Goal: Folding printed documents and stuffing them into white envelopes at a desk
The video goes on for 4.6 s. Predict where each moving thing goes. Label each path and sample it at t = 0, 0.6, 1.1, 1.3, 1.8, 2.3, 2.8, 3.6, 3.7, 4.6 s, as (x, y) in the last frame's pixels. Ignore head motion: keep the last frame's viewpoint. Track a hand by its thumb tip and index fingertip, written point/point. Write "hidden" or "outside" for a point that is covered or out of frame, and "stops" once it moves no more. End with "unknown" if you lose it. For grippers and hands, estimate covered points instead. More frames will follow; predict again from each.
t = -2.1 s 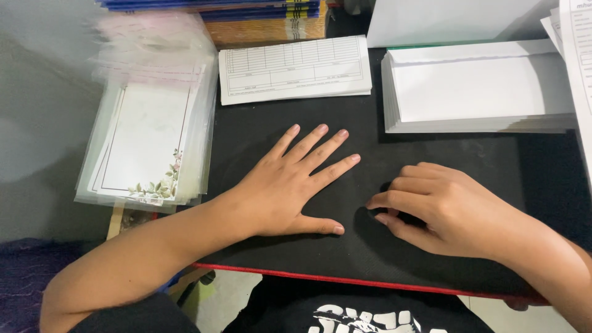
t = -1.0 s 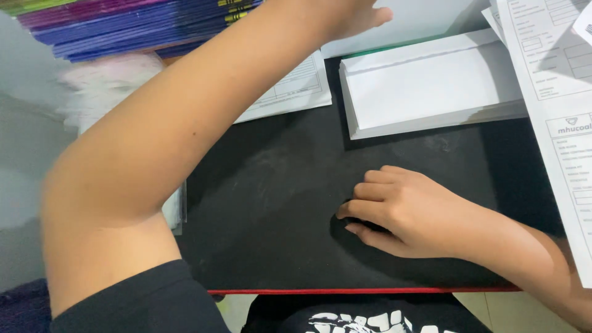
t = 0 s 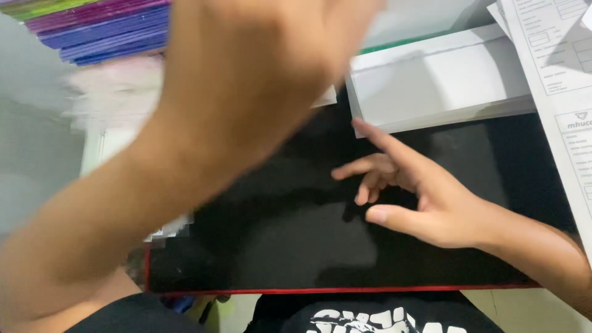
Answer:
white envelope: hidden (410, 129) (392, 143) (384, 148) (354, 167) (315, 209) (326, 231) (326, 226) (327, 226) (332, 227)
right hand: (372, 211)/(351, 134) (388, 174)/(360, 142) (370, 194)/(350, 207) (368, 215)/(354, 230) (377, 238)/(352, 236) (395, 157)/(385, 140) (352, 234)/(345, 220) (352, 219)/(341, 201) (354, 214)/(342, 196) (349, 223)/(347, 193)

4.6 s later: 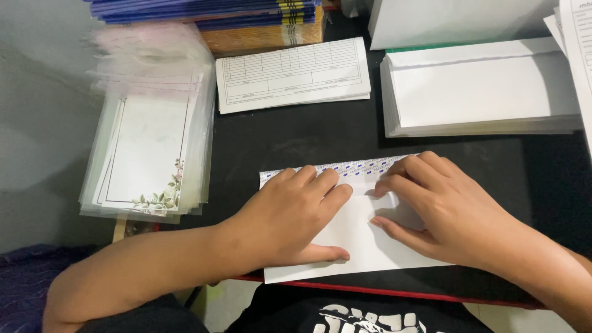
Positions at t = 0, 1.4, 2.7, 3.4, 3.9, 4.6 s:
white envelope: (357, 225) (360, 223) (363, 226) (363, 226) (371, 238) (362, 230)
folded printed form: (292, 73) (293, 73) (370, 159) (359, 208) (374, 138) (401, 88)
left hand: (347, 259)/(335, 197) (245, 115)/(269, 81) (318, 162)/(317, 149) (330, 200)/(334, 194) (363, 284)/(357, 218) (350, 280)/(348, 204)
right hand: (375, 223)/(376, 193) (384, 225)/(377, 199) (434, 156)/(464, 103) (403, 190)/(400, 169) (437, 153)/(441, 143) (459, 140)/(467, 118)

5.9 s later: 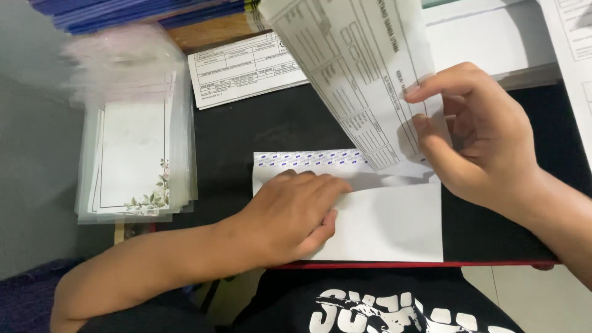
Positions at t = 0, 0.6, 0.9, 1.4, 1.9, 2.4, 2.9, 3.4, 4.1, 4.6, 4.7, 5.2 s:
white envelope: (349, 211) (325, 199) (326, 197) (327, 194) (325, 190) (325, 190) (326, 193) (324, 178) (317, 156) (309, 126) (312, 131) (315, 129)
folded printed form: (361, 79) (365, 130) (359, 120) (365, 137) (359, 132) (354, 143) (355, 152) (337, 136) (343, 165) (316, 133) hidden hidden
left hand: (332, 220)/(344, 192) (316, 183)/(315, 177) (305, 162)/(319, 167) (315, 178)/(314, 167) (315, 179)/(316, 166) (312, 178)/(319, 168) (311, 173)/(315, 169) (312, 158)/(319, 157) (315, 151)/(322, 148) (291, 132)/(295, 132) (294, 131)/(294, 136) (285, 126)/(285, 124)
right hand: (420, 120)/(416, 101) (404, 165)/(379, 90) (400, 158)/(389, 77) (396, 167)/(378, 89) (384, 160)/(381, 83) (381, 169)/(370, 98) (380, 174)/(370, 108) (382, 165)/(365, 102) (374, 198)/(336, 150) (387, 154)/(387, 110) (391, 148)/(390, 118) (406, 133)/(397, 122)

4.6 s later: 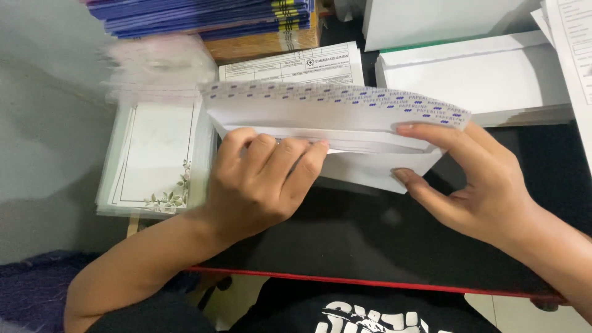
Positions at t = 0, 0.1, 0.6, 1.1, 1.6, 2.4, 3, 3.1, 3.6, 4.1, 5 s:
white envelope: (331, 139) (333, 143) (335, 142) (361, 112) (358, 158) (380, 60) (488, 70) (484, 74) (487, 74) (479, 66) (495, 82)
left hand: (316, 142)/(320, 143) (319, 142)/(318, 146) (309, 137)/(310, 135) (260, 108)/(262, 73) (305, 200)/(286, 98) (324, 118)/(350, 22) (463, 122)/(467, 38) (467, 127)/(474, 36) (465, 131)/(474, 34) (479, 120)/(460, 25) (416, 139)/(483, 36)
right hand: (402, 172)/(405, 131) (405, 166)/(408, 138) (420, 154)/(413, 142) (467, 125)/(501, 75) (440, 138)/(426, 121) (418, 216)/(404, 219) (406, 217)/(394, 213) (403, 217)/(393, 211) (401, 211)/(388, 202) (396, 211)/(382, 201) (391, 214)/(376, 201)

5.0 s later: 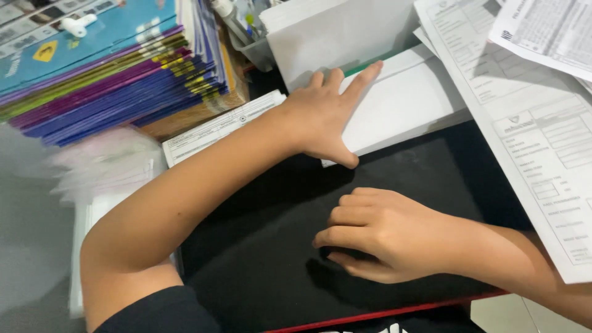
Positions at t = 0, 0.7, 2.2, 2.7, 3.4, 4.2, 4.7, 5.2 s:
white envelope: (402, 100) (383, 102) (386, 100) stops
left hand: (354, 165)/(380, 62) (296, 144)/(363, 64) (346, 174)/(373, 68) (314, 216)/(334, 121) (285, 288)/(279, 237) (271, 232)/(267, 224) (268, 225)/(266, 219) (289, 247)/(272, 216)
right hand: (331, 254)/(317, 244) (321, 254)/(312, 252) (320, 255)/(310, 252) (321, 263)/(313, 259) (320, 264)/(311, 263) (321, 273)/(314, 270) (325, 281)/(315, 276) (328, 286)/(317, 275)

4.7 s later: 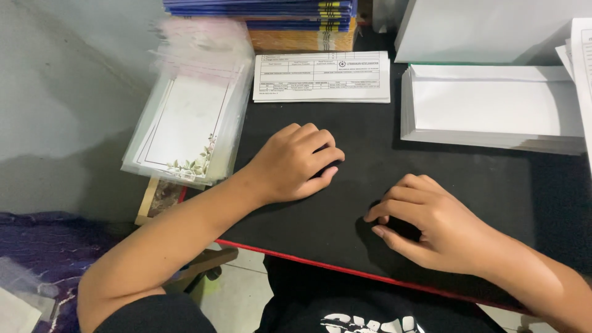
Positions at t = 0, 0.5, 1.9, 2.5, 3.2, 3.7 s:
left hand: (333, 165)/(335, 159) (345, 192)/(343, 158) (343, 203)/(345, 160) (348, 227)/(360, 175) (350, 226)/(362, 175) (346, 219)/(361, 173)
right hand: (376, 231)/(366, 224) (377, 236)/(369, 223) (382, 230)/(375, 217) (383, 223)/(378, 211) (384, 213)/(377, 207) (381, 211)/(375, 207)

